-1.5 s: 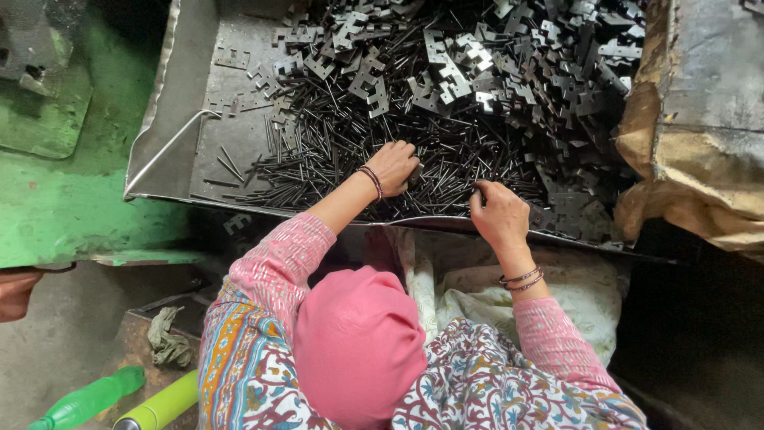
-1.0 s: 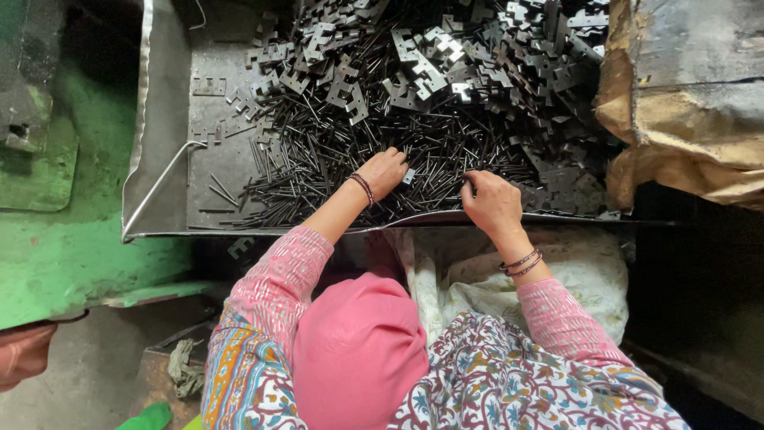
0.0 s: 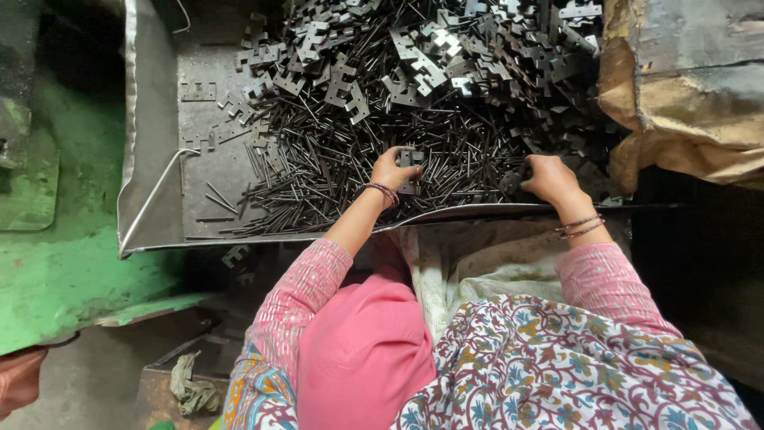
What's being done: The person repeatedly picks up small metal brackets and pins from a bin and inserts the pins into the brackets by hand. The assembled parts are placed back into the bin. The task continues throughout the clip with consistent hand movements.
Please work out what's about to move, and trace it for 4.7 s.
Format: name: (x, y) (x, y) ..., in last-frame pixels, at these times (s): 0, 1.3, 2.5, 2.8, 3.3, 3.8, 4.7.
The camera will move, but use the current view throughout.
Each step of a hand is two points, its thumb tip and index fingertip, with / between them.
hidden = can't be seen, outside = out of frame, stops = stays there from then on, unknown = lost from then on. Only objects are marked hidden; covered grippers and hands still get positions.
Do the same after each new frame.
notched steel hinge plate: (513, 179) (470, 153) (462, 151) (458, 158) (478, 156) stops
left hand: (420, 170)/(415, 150) (410, 169)/(403, 157) (414, 169)/(413, 156) (417, 167)/(417, 159) (420, 168)/(423, 160) (408, 157)/(418, 153) (411, 159)/(413, 140)
right hand: (523, 182)/(526, 167) (473, 161)/(487, 142) (466, 164)/(477, 144) (470, 162)/(473, 152) (431, 184)/(414, 176) (438, 171)/(433, 161) (424, 189)/(434, 194)

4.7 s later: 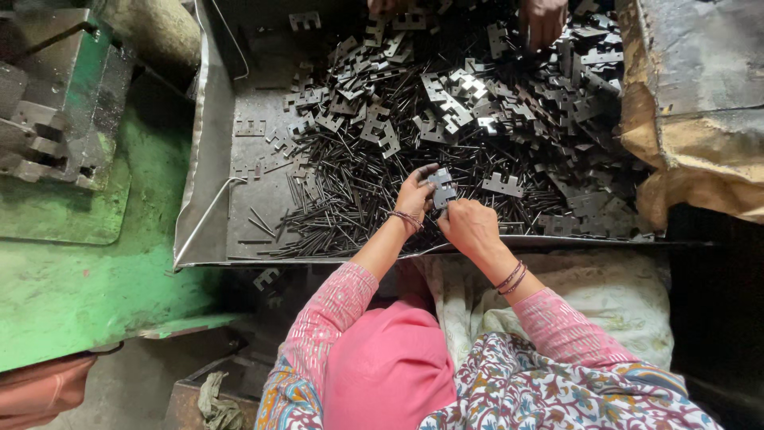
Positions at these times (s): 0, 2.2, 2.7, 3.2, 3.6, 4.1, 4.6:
notched steel hinge plate: hidden hidden hidden (349, 140) (385, 157) hidden hidden
left hand: (434, 184)/(436, 166) (445, 193)/(450, 186) (361, 127)/(353, 118) (353, 148)/(347, 135) (383, 165)/(381, 150) (409, 187)/(406, 178) (414, 171)/(406, 163)

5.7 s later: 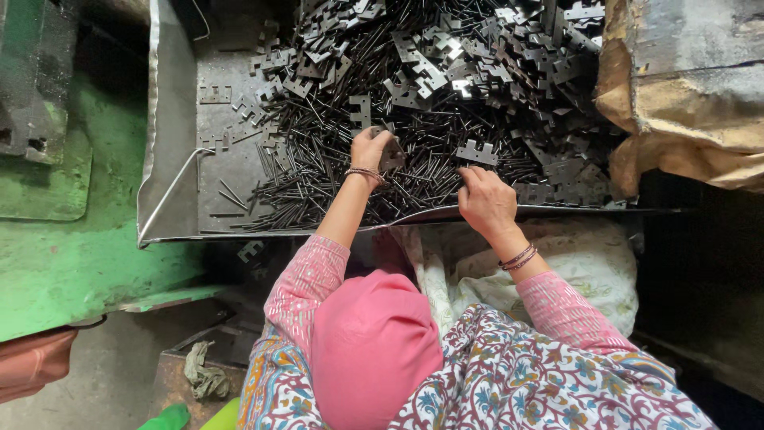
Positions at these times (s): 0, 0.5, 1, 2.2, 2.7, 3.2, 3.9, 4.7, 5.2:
notched steel hinge plate: (477, 152) (474, 149) (470, 150) (476, 156) (476, 138) (419, 153) (419, 144) hidden hidden
notched steel hinge plate: (390, 153) (407, 160) (407, 154) (414, 158) (413, 156) (412, 148) (413, 140) hidden hidden
notched steel hinge plate: (361, 113) (361, 113) (361, 113) (361, 113) (361, 113) (361, 113) (361, 113) (361, 113) (374, 130)
left hand: (392, 137)/(392, 137) (416, 158)/(410, 143) (417, 158)/(411, 141) (407, 149)/(413, 139) (404, 145)/(413, 137) (402, 141)/(413, 134) (406, 136)/(411, 121) (394, 144)/(395, 137) (355, 114)/(351, 104)
right hand: (464, 185)/(460, 171) (481, 168)/(480, 149) (473, 161)/(474, 148) (487, 167)/(488, 159) (478, 157)/(481, 139) (420, 160)/(428, 154) (426, 153)/(428, 134) (597, 82)/(593, 64) (458, 171)/(457, 163)

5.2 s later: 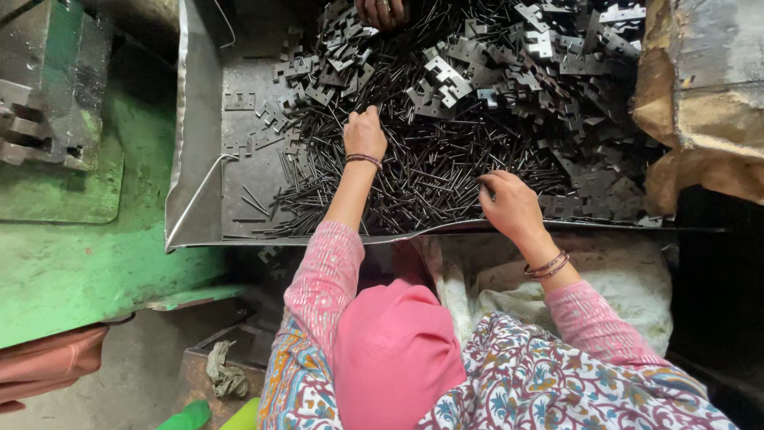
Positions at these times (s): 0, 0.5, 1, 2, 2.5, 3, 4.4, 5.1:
notched steel hinge plate: (402, 143) (410, 159) (432, 153) (442, 165) (443, 169) (442, 170) (445, 169) (435, 158)
left hand: (377, 124)/(373, 114) (415, 159)/(420, 153) (432, 161)/(423, 151) (441, 171)/(440, 153) (440, 173)/(440, 154) (437, 170)/(439, 154) stops
right hand: (482, 186)/(481, 177) (495, 162)/(492, 146) (509, 154)/(508, 155) (581, 150)/(586, 140) (570, 132)/(579, 130) (465, 171)/(462, 164) (457, 165)/(457, 158) (446, 181)/(453, 145)

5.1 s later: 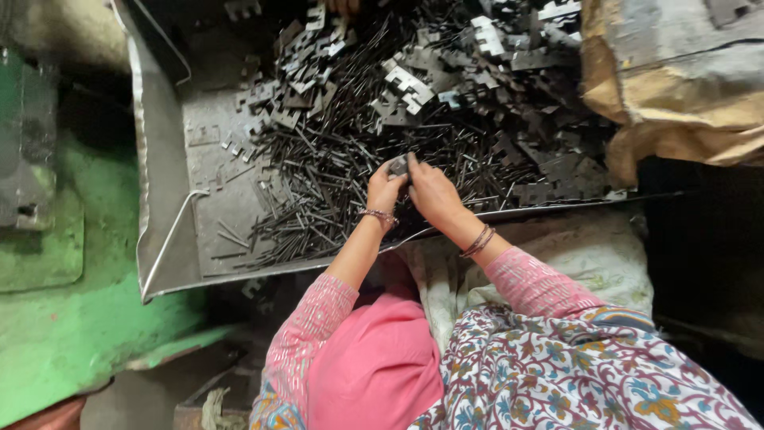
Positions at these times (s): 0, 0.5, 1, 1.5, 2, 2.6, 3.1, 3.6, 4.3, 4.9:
notched steel hinge plate: hidden hidden (253, 193) (257, 178) (261, 164) (351, 150) (356, 151) (365, 167) (395, 171) (413, 198)
left hand: (405, 173)/(407, 160) (404, 168)/(412, 163) (362, 174)/(364, 167) (253, 176)/(242, 171) (277, 177)/(264, 166) (340, 148)/(349, 144) (348, 151)/(351, 148) (358, 166)/(359, 162) (397, 176)/(398, 173) (414, 184)/(416, 185)
right hand: (412, 187)/(413, 151) (599, 22)/(603, 15) unknown

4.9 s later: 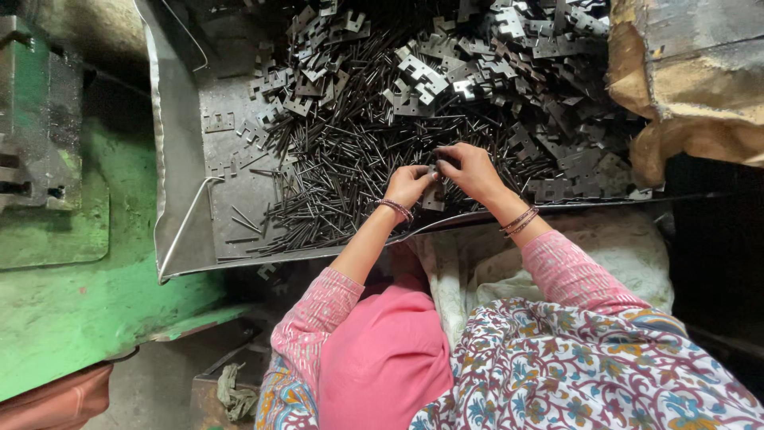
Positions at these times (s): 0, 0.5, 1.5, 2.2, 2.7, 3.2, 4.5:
notched steel hinge plate: (433, 189) (429, 179) (421, 178) (420, 164) (617, 14) hidden hidden
left hand: (435, 175)/(437, 175) (427, 167)/(426, 163) (415, 152)/(426, 160) (423, 158)/(428, 150) (424, 155)/(435, 151) (415, 151)/(417, 141) (442, 129)/(440, 129)
right hand: (440, 164)/(437, 149) (460, 154)/(461, 139) (443, 184)/(436, 185) (428, 186)/(432, 157) (610, 43)/(610, 22) (621, 46)/(616, 23) (467, 185)/(466, 172)

